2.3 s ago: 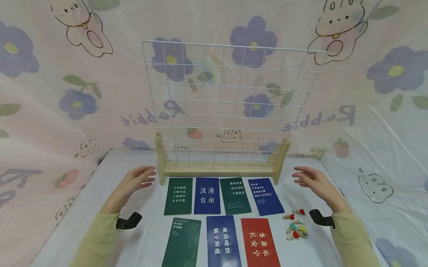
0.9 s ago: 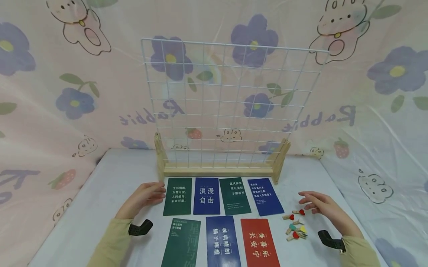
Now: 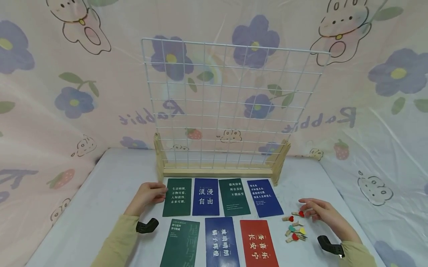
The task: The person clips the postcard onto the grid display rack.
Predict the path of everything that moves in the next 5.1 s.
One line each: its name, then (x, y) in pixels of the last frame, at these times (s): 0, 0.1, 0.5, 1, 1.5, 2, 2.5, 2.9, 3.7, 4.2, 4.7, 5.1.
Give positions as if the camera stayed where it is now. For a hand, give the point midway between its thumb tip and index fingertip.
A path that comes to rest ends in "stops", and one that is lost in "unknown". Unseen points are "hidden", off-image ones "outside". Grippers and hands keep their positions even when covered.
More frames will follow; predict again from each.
dark green postcard with white text: (177, 197) (177, 197) (177, 197) (177, 197) (177, 197) (176, 197) (175, 196) (176, 195) (178, 192) (176, 191) (177, 188) (177, 187)
wooden clip with red heart: (299, 214) (299, 214) (299, 214) (299, 214) (299, 214) (299, 214) (299, 214) (299, 214) (299, 215) (298, 212) (297, 205) (295, 199)
left hand: (167, 190) (167, 190) (168, 190) (169, 192) (170, 192) (169, 191) (167, 188) (167, 186) (168, 183) (167, 182) (167, 179) (167, 178)
right hand: (305, 202) (305, 202) (307, 204) (306, 207) (306, 206) (306, 207) (305, 212) (304, 214) (304, 214) (303, 212) (301, 205) (300, 199)

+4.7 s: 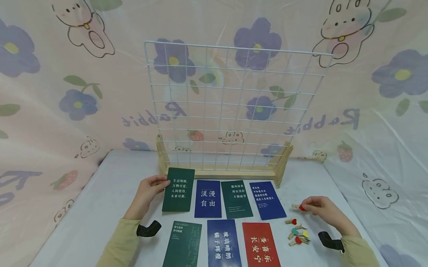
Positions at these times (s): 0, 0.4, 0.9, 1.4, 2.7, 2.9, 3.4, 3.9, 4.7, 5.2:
dark green postcard with white text: (179, 190) (179, 188) (180, 186) (183, 183) (188, 177) (189, 174) (191, 165) (193, 156) (192, 144) (189, 133)
wooden clip with red heart: (300, 208) (298, 201) (295, 194) (287, 185) (268, 175) (265, 171) (257, 162) (250, 151) (234, 134) (227, 125)
left hand: (169, 181) (169, 180) (171, 177) (173, 174) (177, 168) (177, 166) (179, 157) (180, 147) (179, 135) (177, 124)
right hand: (304, 208) (303, 202) (300, 192) (291, 184) (270, 172) (267, 169) (260, 159) (253, 149) (237, 131) (229, 121)

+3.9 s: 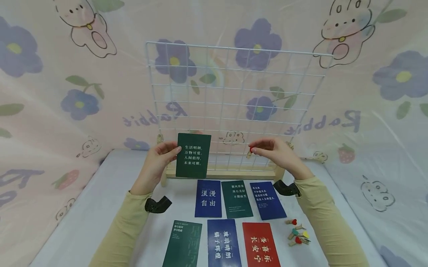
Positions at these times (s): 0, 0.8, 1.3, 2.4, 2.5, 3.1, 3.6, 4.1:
dark green postcard with white text: (193, 156) (193, 144) (190, 133) (180, 104) (179, 101) (178, 92) stops
wooden clip with red heart: (250, 151) (235, 134) (228, 125) (212, 87) (211, 84) (200, 70) (192, 62) (183, 59)
left hand: (180, 147) (180, 135) (177, 124) (166, 94) (164, 91) (164, 82) (164, 80) (162, 79)
right hand: (253, 149) (237, 131) (230, 121) (217, 83) (214, 80) (205, 65) (195, 56) (187, 51)

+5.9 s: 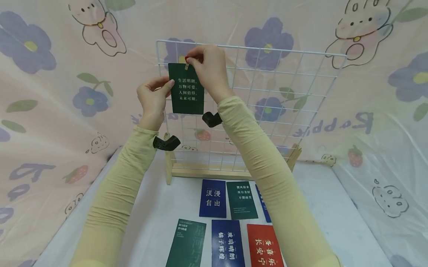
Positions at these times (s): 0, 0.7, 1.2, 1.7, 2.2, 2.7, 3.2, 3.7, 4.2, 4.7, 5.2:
left hand: (174, 77) (172, 78) (173, 79) (170, 79) (167, 81) (166, 89) (178, 122) (190, 150) (199, 171) (202, 180) (202, 182)
right hand: (188, 55) (193, 55) (201, 63) (212, 73) (223, 78) (242, 90) (260, 117) (275, 144) (291, 167) (302, 190) (306, 202)

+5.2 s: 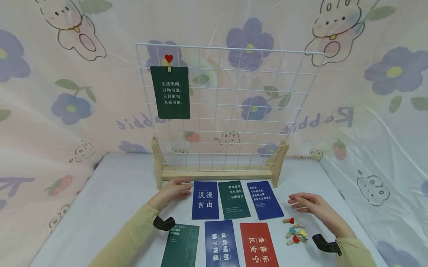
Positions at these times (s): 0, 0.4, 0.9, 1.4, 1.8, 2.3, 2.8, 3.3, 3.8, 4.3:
right hand: (294, 197) (295, 203) (296, 208) (296, 210) (296, 211) (297, 211) (295, 213) (293, 217) (293, 220) (293, 221)

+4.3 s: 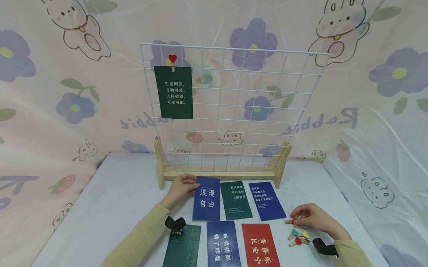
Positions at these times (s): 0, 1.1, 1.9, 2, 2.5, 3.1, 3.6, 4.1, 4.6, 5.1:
blue postcard with four large characters: (207, 198) (205, 194) (207, 193) (206, 193) (207, 190) (206, 186) (208, 182) (204, 175) (208, 167) (212, 157)
wooden clip with red heart: (292, 222) (292, 210) (287, 197) (284, 195) (276, 190) (264, 179) (257, 174) (253, 164) (250, 154) (247, 143)
left hand: (199, 183) (198, 179) (199, 178) (199, 178) (198, 176) (197, 171) (197, 168) (193, 160) (196, 152) (200, 142)
right hand: (295, 222) (296, 212) (290, 195) (289, 194) (280, 188) (267, 176) (260, 173) (256, 162) (252, 151) (250, 140)

